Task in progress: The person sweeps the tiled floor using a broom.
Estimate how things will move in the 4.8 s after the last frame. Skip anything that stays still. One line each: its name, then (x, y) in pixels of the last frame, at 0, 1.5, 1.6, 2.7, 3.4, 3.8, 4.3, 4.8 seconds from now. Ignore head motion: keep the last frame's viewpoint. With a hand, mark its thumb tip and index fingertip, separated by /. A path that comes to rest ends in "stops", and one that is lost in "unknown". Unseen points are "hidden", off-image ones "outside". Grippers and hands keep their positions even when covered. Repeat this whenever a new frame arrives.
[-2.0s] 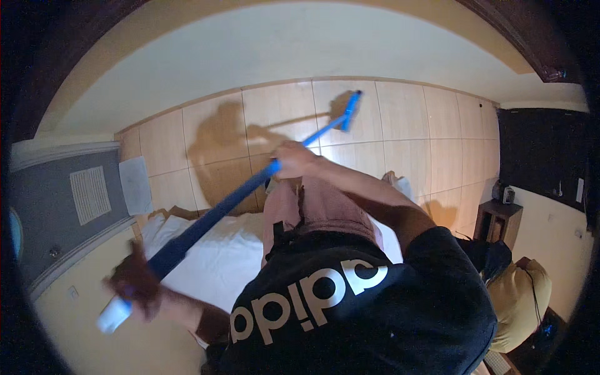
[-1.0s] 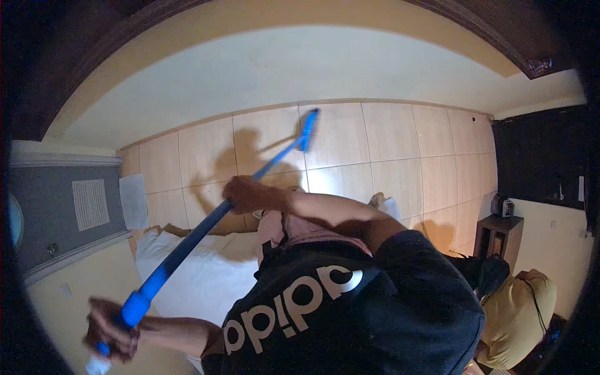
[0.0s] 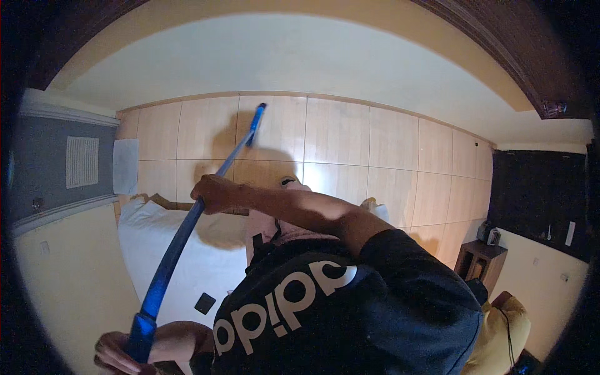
blue long-handled broom: (198, 207) (230, 215) (218, 221) (185, 199) (134, 203) (173, 154) (304, 128) (129, 213)
left hand: outside/(126, 370) (92, 318)/(98, 319) (90, 330)/(95, 330) (77, 323)/(73, 318) (66, 314)/(65, 319) (99, 250)/(100, 258) (207, 184)/(202, 186) (91, 363)/(92, 358)
right hand: (207, 210)/(207, 203) (250, 214)/(250, 212) (239, 218)/(239, 215) (204, 201)/(204, 197) (161, 206)/(162, 203) (192, 158)/(192, 153) (302, 136)/(306, 134) (154, 218)/(153, 213)

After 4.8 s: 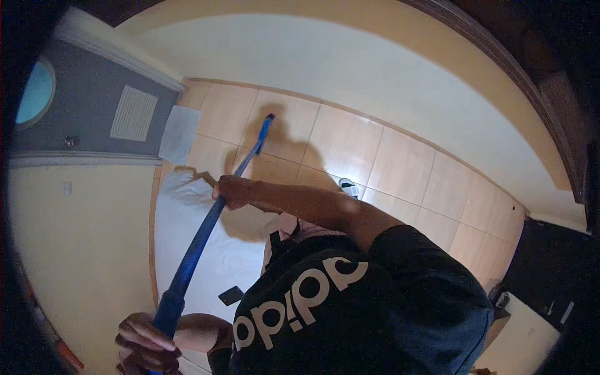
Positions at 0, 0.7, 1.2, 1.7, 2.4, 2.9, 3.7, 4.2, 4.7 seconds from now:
blue long-handled broom: (219, 203) (199, 205) (200, 173) (143, 122) (113, 106) (136, 95) (143, 112) (145, 147) (163, 165)
left hand: outside/(150, 373) (94, 307)/(96, 300) (80, 241)/(82, 236) (42, 179)/(41, 176) (36, 143)/(38, 142) (59, 118)/(64, 123) (40, 157)/(42, 156) (55, 187)/(57, 188) (65, 197)/(68, 199)
right hand: (226, 208)/(226, 202) (213, 205)/(218, 201) (232, 181)/(233, 176) (165, 148)/(166, 144) (132, 126)/(134, 123) (158, 116)/(159, 111) (161, 139)/(164, 135) (164, 159)/(167, 155) (187, 175)/(189, 171)

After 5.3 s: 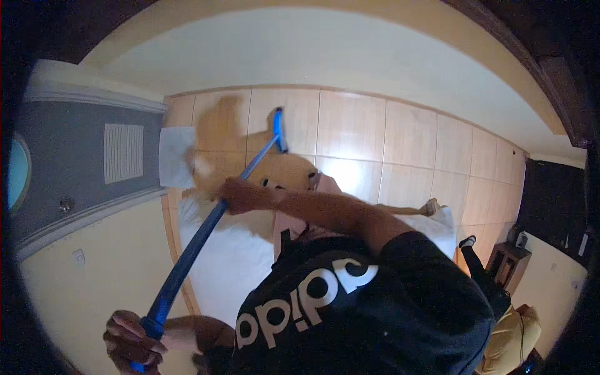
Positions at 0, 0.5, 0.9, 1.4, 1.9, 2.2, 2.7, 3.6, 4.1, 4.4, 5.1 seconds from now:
blue long-handled broom: (221, 206) (302, 188) (222, 210) (294, 196) (234, 206) (296, 196) (238, 213) (208, 217) (161, 193) (141, 176) (168, 139)
left hand: (141, 372)/(132, 360) (185, 280)/(180, 274) (157, 372)/(153, 374) (174, 305)/(169, 298) outside (177, 279)/(169, 275) (154, 349)/(157, 355) (140, 355)/(135, 355) (101, 290)/(100, 289) (59, 252)/(63, 253) (98, 193)/(100, 196)
right hand: (229, 205)/(228, 201) (305, 190)/(305, 186) (225, 212)/(223, 207) (294, 200)/(292, 195) (237, 206)/(235, 201) (303, 200)/(306, 195) (247, 209)/(244, 203) (224, 216)/(223, 210) (187, 199)/(186, 192) (179, 184)/(175, 177) (198, 148)/(200, 142)

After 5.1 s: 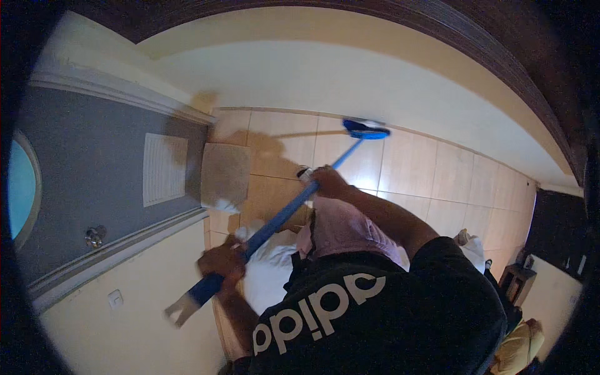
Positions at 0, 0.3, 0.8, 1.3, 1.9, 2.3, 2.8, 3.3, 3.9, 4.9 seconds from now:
blue long-handled broom: (311, 187) (360, 209) (330, 261) (433, 246) (444, 225) (443, 246) (429, 256) (410, 273) (430, 251) (389, 271)
left hand: (245, 271)/(241, 270) (240, 285)/(244, 283) outside (387, 372)/(380, 364) (458, 320)/(447, 321) outside (419, 371)/(408, 374) outside (391, 356)/(384, 350) outside
right hand: (313, 189)/(315, 182) (357, 203)/(363, 200) (298, 247)/(297, 241) (406, 238)/(408, 235) (409, 213)/(411, 209) (410, 234)/(410, 229) (398, 247)/(397, 244) (374, 259)/(376, 253) (406, 240)/(405, 235) (362, 256)/(362, 252)

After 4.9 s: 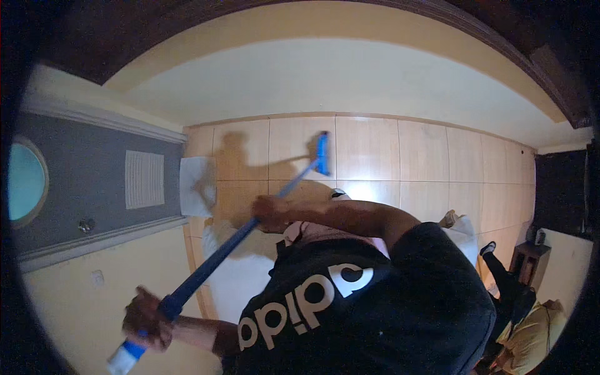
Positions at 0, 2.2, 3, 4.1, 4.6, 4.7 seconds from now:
blue long-handled broom: (253, 222) (154, 234) (193, 235) (306, 201) (313, 194) (329, 186)
left hand: (146, 329)/(144, 328) (95, 345)/(90, 339) (92, 337)/(97, 330) outside/(166, 362) (201, 340)/(187, 322) (204, 275)/(199, 271)
right hand: (262, 223)/(261, 219) (174, 241)/(175, 233) (214, 240)/(215, 234) (304, 213)/(303, 208) (310, 209)/(312, 203) (332, 201)/(333, 196)

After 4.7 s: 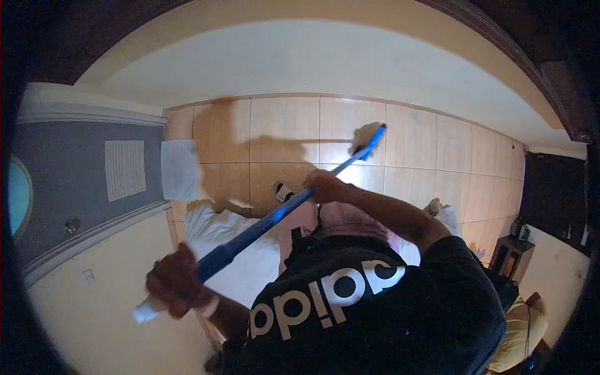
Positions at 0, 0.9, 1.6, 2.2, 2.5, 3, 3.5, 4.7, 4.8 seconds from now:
blue long-handled broom: (306, 194) (293, 193) (294, 289) (264, 271) (287, 210) (192, 192) (175, 175) (251, 141) (193, 157)
left hand: (182, 311)/(178, 301) (318, 345)/(304, 340) outside outside (164, 328)/(166, 322) outside/(139, 368) (78, 288)/(75, 286) (123, 207)/(122, 212) (74, 295)/(81, 286)
right hand: (311, 199)/(312, 192) (287, 185)/(287, 180) (302, 259)/(299, 256) (274, 254)/(274, 247) (297, 197)/(297, 190) (206, 199)/(204, 193) (205, 183)/(205, 179) (268, 149)/(267, 142) (220, 167)/(219, 159)

